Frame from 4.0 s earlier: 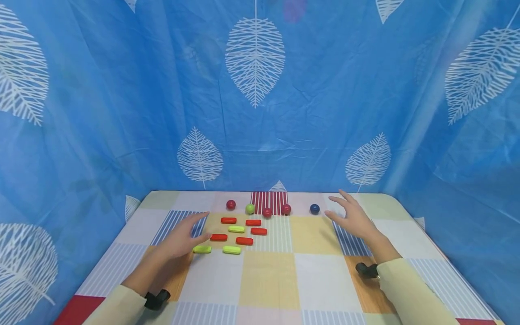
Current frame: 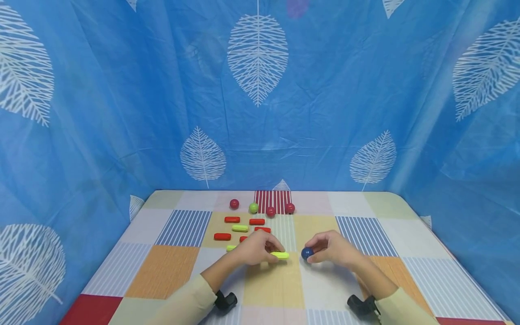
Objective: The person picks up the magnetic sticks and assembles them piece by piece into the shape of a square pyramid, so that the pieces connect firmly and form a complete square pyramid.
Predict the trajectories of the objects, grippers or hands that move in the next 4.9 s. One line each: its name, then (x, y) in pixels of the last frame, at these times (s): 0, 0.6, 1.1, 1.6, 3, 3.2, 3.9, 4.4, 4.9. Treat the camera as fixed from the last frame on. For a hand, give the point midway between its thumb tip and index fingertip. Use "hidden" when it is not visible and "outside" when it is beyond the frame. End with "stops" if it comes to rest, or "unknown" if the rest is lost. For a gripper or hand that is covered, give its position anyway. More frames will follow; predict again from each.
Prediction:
yellow-green magnetic stick: (280, 255) (290, 260) (291, 259) (298, 254) (299, 249) (300, 249) (299, 250) (298, 252) (296, 256)
red magnetic ball: (271, 211) (271, 211) (271, 211) hidden (273, 211) (278, 213) (281, 237) (278, 252) (280, 254)
left hand: (283, 260) (293, 263) (293, 249) (286, 212) (278, 213) (282, 214) (286, 240) (284, 255) (285, 256)

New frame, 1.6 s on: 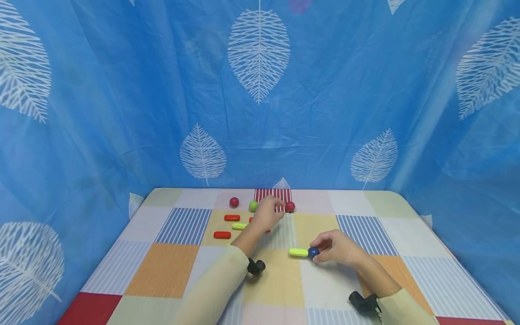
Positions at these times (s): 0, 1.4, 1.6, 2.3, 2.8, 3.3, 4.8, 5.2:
yellow-green magnetic stick: (298, 253) (300, 248) (300, 248) (299, 249) (298, 251) (296, 255) (299, 262) (302, 266)
blue magnetic ball: (314, 253) (314, 248) (314, 248) (314, 249) (314, 252) (312, 254) (314, 274) (313, 281)
red magnetic ball: hidden (274, 210) (278, 211) (281, 236) (279, 250) (280, 253) (286, 251) (293, 251)
left hand: (287, 211) (278, 211) (282, 212) (286, 238) (284, 253) (285, 255) (242, 252) (242, 251)
right hand: (314, 257) (314, 251) (314, 251) (314, 253) (314, 256) (312, 257) (297, 263) (300, 265)

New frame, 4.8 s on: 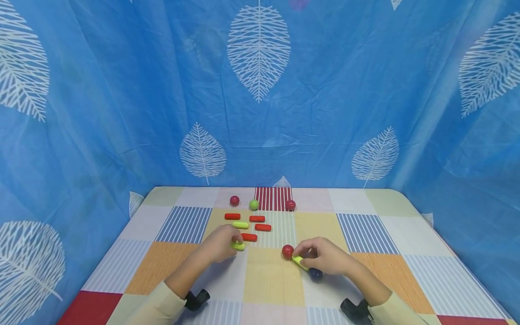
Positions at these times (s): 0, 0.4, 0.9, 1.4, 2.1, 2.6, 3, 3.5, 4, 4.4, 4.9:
blue magnetic ball: (315, 274) (314, 280) (312, 281) (310, 281) stops
red magnetic ball: (288, 251) (294, 250) (299, 249) (302, 248) stops
yellow-green magnetic stick: (237, 246) (238, 247) (241, 248) (250, 248) (271, 246) (283, 247) (287, 248) stops
left hand: (242, 252) (243, 251) (247, 252) (256, 252) (276, 250) (287, 251) (291, 252) (294, 250) (294, 224) (294, 207) (294, 205)

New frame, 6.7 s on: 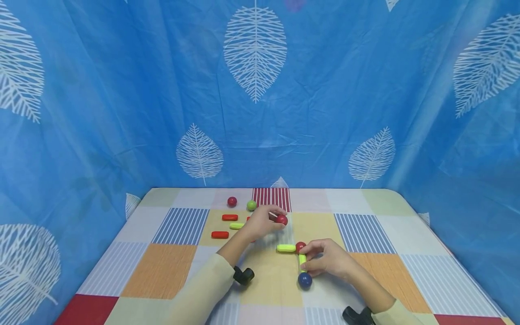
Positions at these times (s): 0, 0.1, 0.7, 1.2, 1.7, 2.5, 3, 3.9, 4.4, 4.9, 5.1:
yellow-green magnetic stick: (303, 263) (303, 263) (303, 263) (304, 262) (304, 263) (297, 270) (292, 275) stops
blue magnetic ball: (305, 280) (305, 280) (305, 281) (305, 280) (305, 280) (285, 280) (276, 277) stops
red magnetic ball: (301, 247) (300, 248) (301, 247) (301, 247) (301, 247) (308, 258) (309, 272) (309, 278) stops
yellow-green magnetic stick: (286, 248) (286, 248) (286, 248) (286, 248) (286, 248) (296, 249) (303, 257) (304, 261) stops
red magnetic ball: (282, 220) (280, 222) (272, 237) (271, 247) (271, 248) (286, 239) (298, 243) stops
left hand: (288, 222) (286, 224) (277, 239) (277, 249) (276, 249) (289, 282) (283, 283) (276, 272) (252, 240) stops
right hand: (302, 264) (302, 264) (302, 264) (302, 263) (305, 251) (306, 260) (309, 276) (309, 274) (306, 250) (302, 247) (301, 247)

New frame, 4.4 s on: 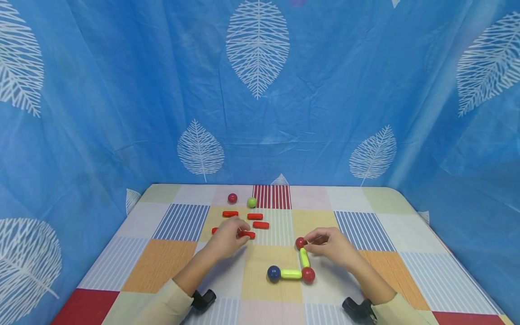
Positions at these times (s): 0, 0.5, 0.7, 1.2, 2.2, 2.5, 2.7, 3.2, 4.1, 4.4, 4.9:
red magnetic stick: (247, 235) (247, 235) (247, 235) (248, 235) (253, 239) (259, 238) (263, 238) (273, 240) (285, 242) stops
left hand: (252, 237) (251, 236) (251, 235) (251, 238) (259, 243) (262, 241) (267, 240) (276, 243) (288, 245) stops

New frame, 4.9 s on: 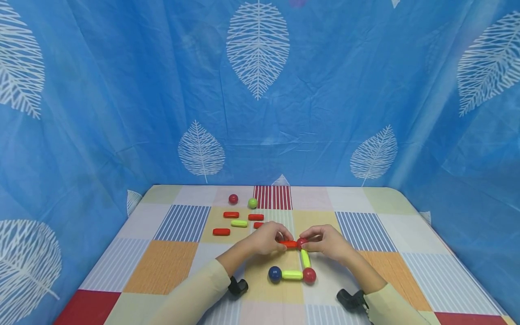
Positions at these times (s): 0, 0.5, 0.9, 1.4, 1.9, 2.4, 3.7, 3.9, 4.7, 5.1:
green magnetic ball: (253, 203) (253, 203) (253, 203) (253, 203) (252, 202) (253, 203) (267, 222) (268, 229) (273, 240) (275, 239)
left hand: (291, 248) (291, 247) (283, 231) (261, 202) (258, 202) (258, 204) (272, 224) (274, 231) (277, 241) (279, 241)

